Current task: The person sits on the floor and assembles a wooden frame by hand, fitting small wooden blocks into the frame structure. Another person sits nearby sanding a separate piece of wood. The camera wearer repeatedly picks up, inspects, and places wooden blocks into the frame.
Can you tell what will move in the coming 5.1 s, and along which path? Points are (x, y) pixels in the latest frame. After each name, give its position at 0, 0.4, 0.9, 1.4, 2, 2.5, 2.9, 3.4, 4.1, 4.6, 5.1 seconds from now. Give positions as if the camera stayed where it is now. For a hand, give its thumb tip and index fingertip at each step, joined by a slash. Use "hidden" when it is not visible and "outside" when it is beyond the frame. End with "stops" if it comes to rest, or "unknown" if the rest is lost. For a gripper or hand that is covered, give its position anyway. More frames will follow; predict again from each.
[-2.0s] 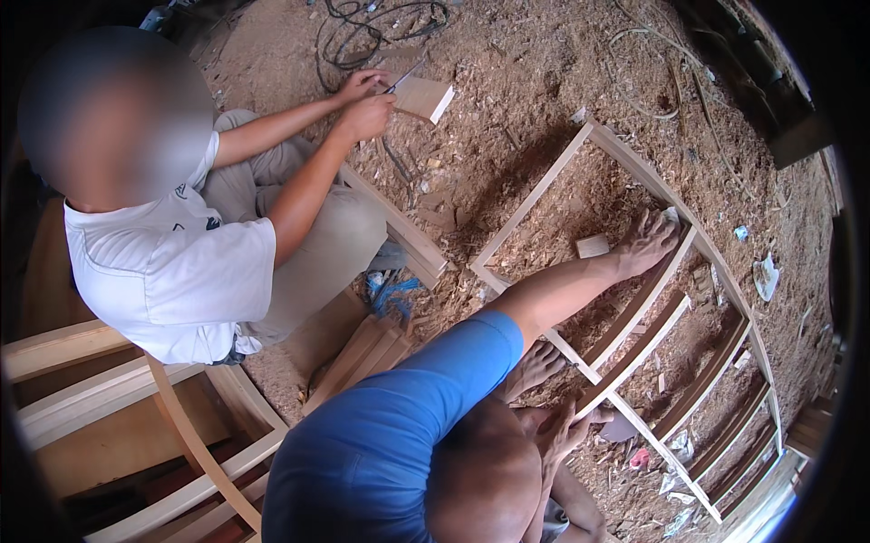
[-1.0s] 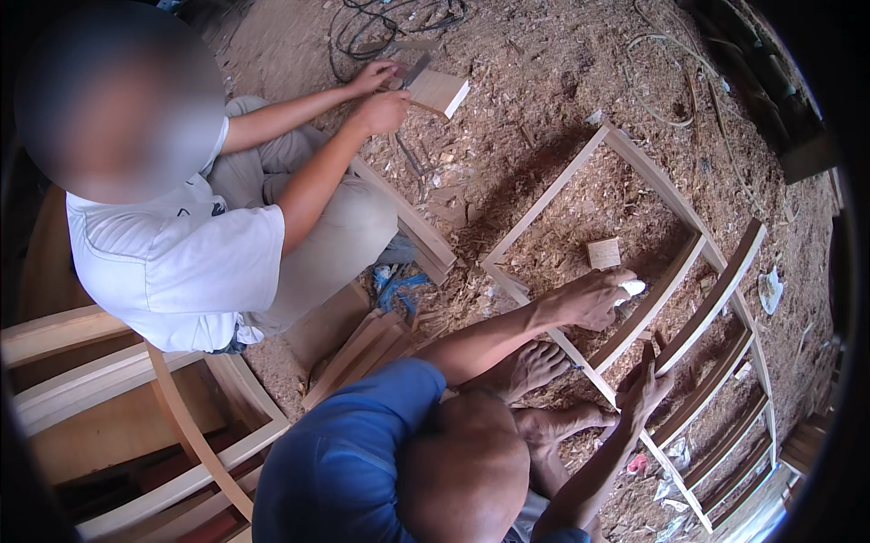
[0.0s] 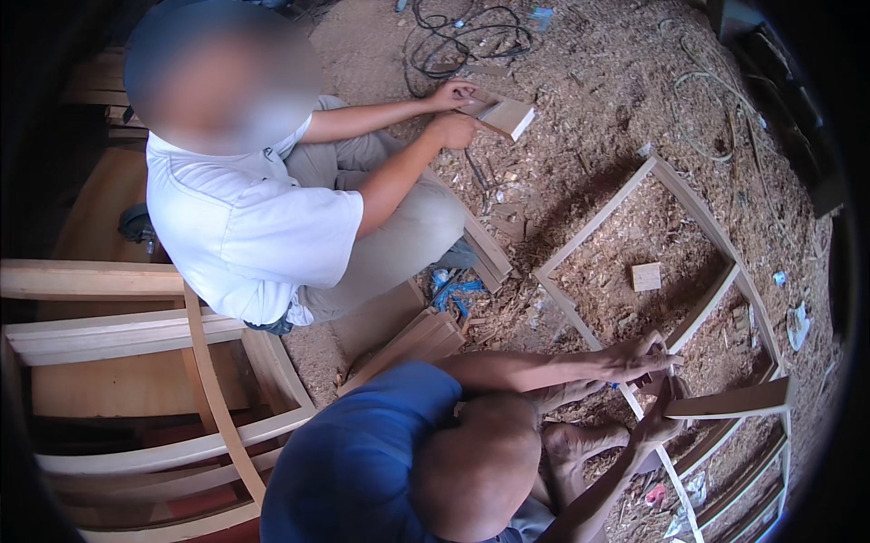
curved wooden slat: (727, 402) (697, 421) (720, 354) (728, 356) (730, 373) (722, 360) (721, 373) (705, 352) (647, 215) (668, 289) (654, 309)
small white glue bottle: (661, 356) (656, 364) hidden hidden (650, 371) (656, 382) hidden hidden (595, 434) hidden hidden
left hand: (673, 367)/(658, 357) (656, 374)/(652, 366) (662, 376)/(658, 360) (660, 390)/(663, 363) (663, 386)/(668, 378) (663, 375)/(659, 371) (657, 367)/(663, 360) (666, 405)/(669, 376) (650, 252)/(648, 236) (655, 327)/(659, 301) (661, 328)/(657, 299)
right hand: (670, 386)/(674, 376) (651, 401)/(665, 391) (653, 387)/(654, 390) (658, 392)/(665, 385) (651, 388)/(654, 385) (648, 388)/(656, 386) (647, 379)/(639, 390) (633, 389)/(638, 387) (606, 448)/(607, 450) (679, 417)/(687, 395) (599, 399)/(606, 385)

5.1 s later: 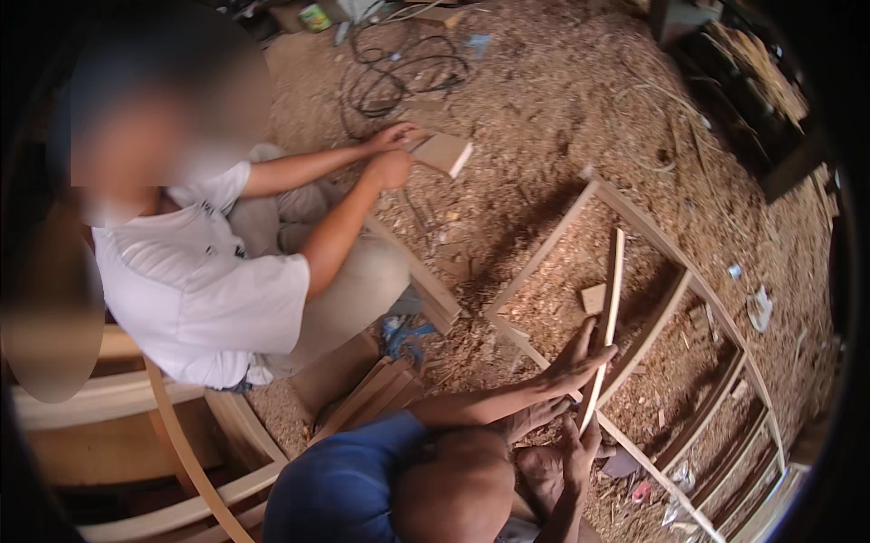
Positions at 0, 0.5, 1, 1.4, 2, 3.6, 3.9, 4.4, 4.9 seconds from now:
curved wooden slat: (608, 330) (601, 358) (581, 398) (619, 380) (606, 373) (570, 398) (569, 392) (570, 392) (579, 397)
left hand: (617, 348)/(610, 320) (621, 336)/(620, 329) (633, 360)/(618, 370) (634, 402)/(618, 410) (630, 380)/(621, 384) (549, 198)/(561, 197) (559, 199)/(566, 207) (594, 235)/(592, 225) (616, 282)/(614, 270)
right hand: (565, 421)/(570, 406) (547, 422)/(549, 426) (513, 452)/(514, 454) (534, 446)/(534, 448) (531, 443)/(528, 448) (527, 457)/(524, 456) (526, 452)/(524, 452) (525, 454)/(523, 452) (533, 455)/(530, 456)

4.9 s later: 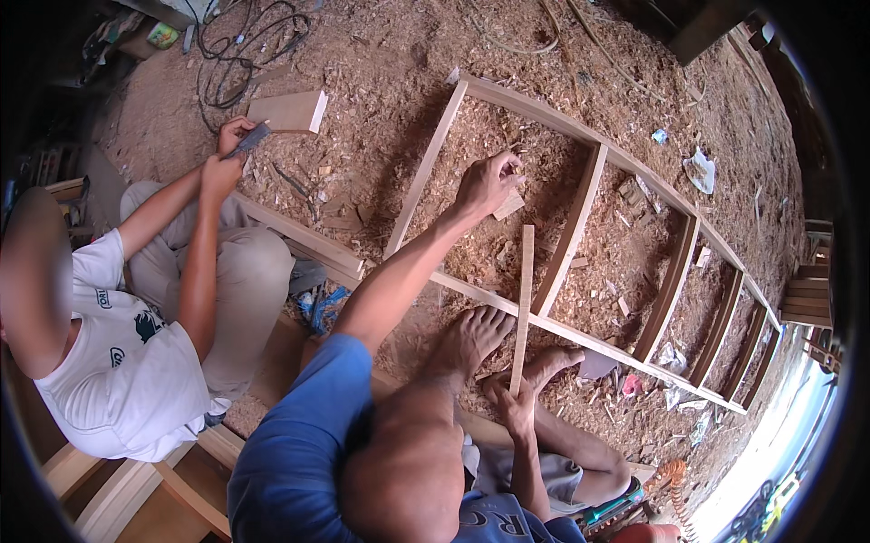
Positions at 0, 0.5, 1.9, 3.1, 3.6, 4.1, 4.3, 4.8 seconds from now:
curved wooden slat: (523, 310) (526, 309) (562, 249) (544, 241) (607, 303) (571, 301) (574, 305) (584, 301)
left hand: (523, 179)/(516, 167) (525, 186)/(510, 178) (523, 197)/(509, 187) (521, 196)/(507, 192) (486, 156)/(478, 144) (465, 171)/(465, 161) (465, 180)/(464, 160) (483, 170)/(471, 143)
right hand: (497, 384)/(495, 386) (499, 385)/(496, 385) (530, 340)/(555, 318) (527, 335)/(547, 308) (553, 374)/(579, 359) (529, 378)/(555, 362) (529, 376)/(548, 364) (542, 369)/(558, 359)

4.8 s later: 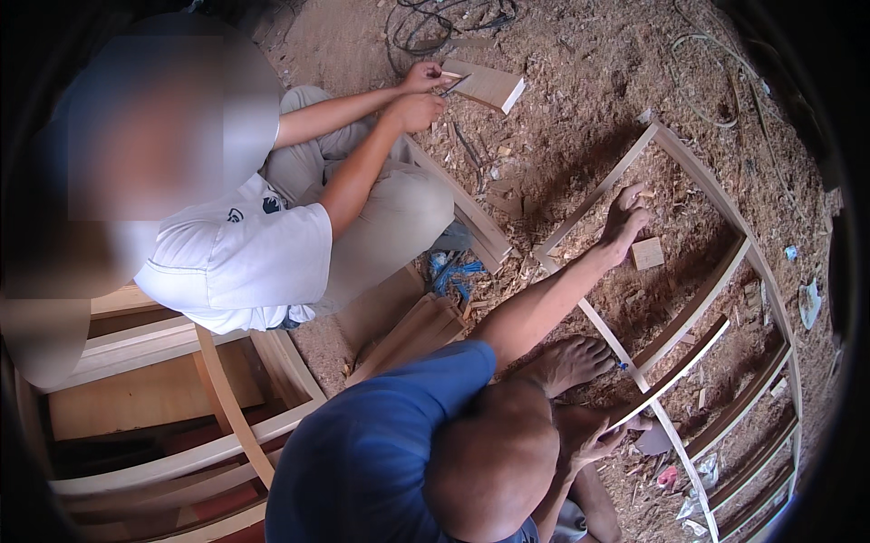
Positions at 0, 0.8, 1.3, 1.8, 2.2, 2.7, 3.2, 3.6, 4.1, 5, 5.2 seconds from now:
curved wooden slat: (673, 376) (669, 365) (669, 364) (666, 361) (667, 362) (659, 360) (660, 359) (655, 357) (648, 355) stops
small square wooden block: (647, 252) (647, 252) (655, 281) (657, 276) (660, 264) (669, 211) (671, 210) (680, 227) (692, 253) (683, 263) (661, 248)
left hand: (646, 215)/(643, 185) (672, 278)/(674, 243) (642, 282)/(655, 267) (648, 278)/(655, 258) (656, 275)/(653, 250) (649, 208)/(649, 195) (638, 201)/(658, 194) (669, 245)/(667, 189) (671, 272)/(681, 216) (662, 243)/(662, 235) (637, 225)/(649, 242)
right hand: (609, 421)/(625, 419) (605, 417)/(626, 417) (605, 417)/(625, 416) (605, 416)/(625, 414) (603, 417)/(625, 415) (596, 416)/(614, 411) (596, 415)/(614, 410) stops

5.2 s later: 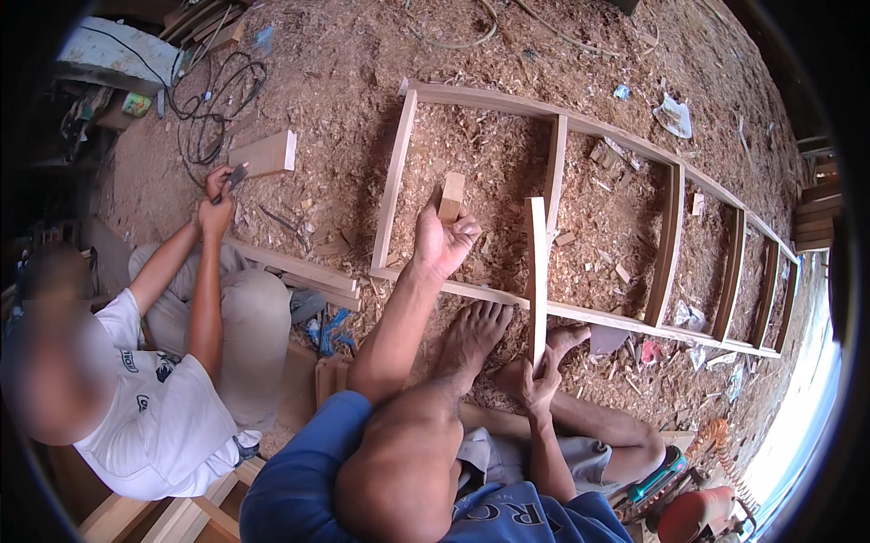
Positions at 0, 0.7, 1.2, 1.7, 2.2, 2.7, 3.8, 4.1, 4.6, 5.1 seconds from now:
curved wooden slat: (538, 278) (538, 278) (583, 265) (560, 282) (552, 294) (527, 288) (516, 308) (507, 302) (556, 333) (619, 455)
small square wooden block: (451, 197) (467, 178) (489, 193) (540, 227) (522, 250) (483, 247) (469, 242) (461, 234) (484, 267) (552, 468)
left hand: (439, 187)/(458, 193) (476, 190)/(456, 168) (463, 176)/(485, 178) (526, 207)/(538, 169) (552, 264)/(524, 198) (508, 254)/(471, 206) (499, 252)/(453, 197) (488, 247)/(458, 193) (561, 304)/(503, 154) (606, 411)/(603, 508)
right hand: (526, 359)/(541, 343) (527, 360)/(541, 344) (541, 363)/(555, 343) (535, 394)/(551, 366) (524, 398)/(532, 372) (518, 401)/(523, 378) (515, 404)/(515, 386) (509, 392)/(511, 369) (576, 344)/(563, 314) (555, 331)/(539, 323)

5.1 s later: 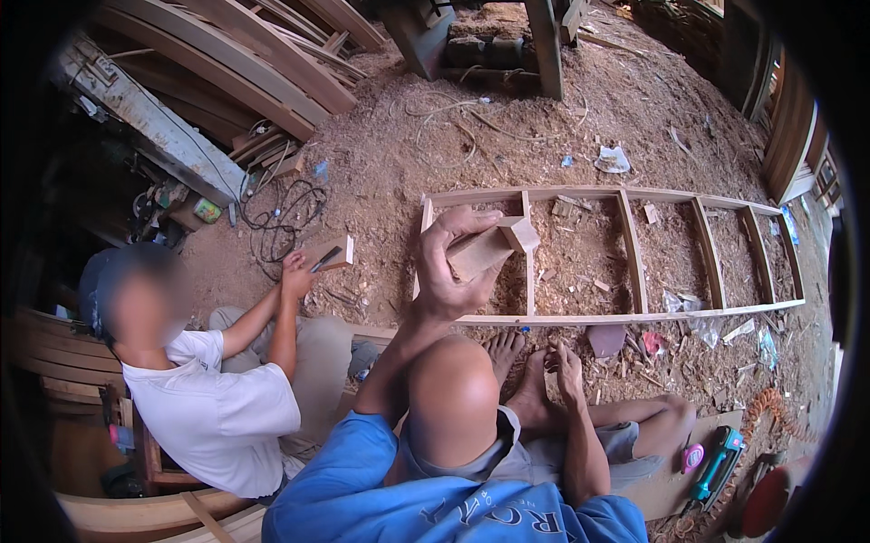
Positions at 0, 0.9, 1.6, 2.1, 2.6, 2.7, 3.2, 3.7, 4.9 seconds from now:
curved wooden slat: (508, 247) (497, 239) (502, 249) (518, 250) (510, 260) (506, 258) (501, 264) (504, 263) (500, 302)
small square wooden block: (473, 254) (467, 247) (478, 253) (497, 260) (486, 267) (484, 266) (480, 271) (484, 273) hidden
left hand: (509, 251)/(455, 202) (485, 238)/(465, 214) (496, 245)/(480, 228) (511, 252)/(501, 240) (505, 260)/(489, 243) (502, 259)/(486, 242) (495, 260)/(482, 248) (504, 265)/(489, 251) (475, 277)/(473, 273)
right hand: (558, 343)/(548, 347) (508, 271)/(513, 242) (504, 275)/(511, 253) (522, 278)/(527, 260) (516, 290)/(524, 269) (514, 290)/(522, 269) (510, 293)/(517, 268) (516, 294)/(520, 268) (502, 300)/(511, 284)

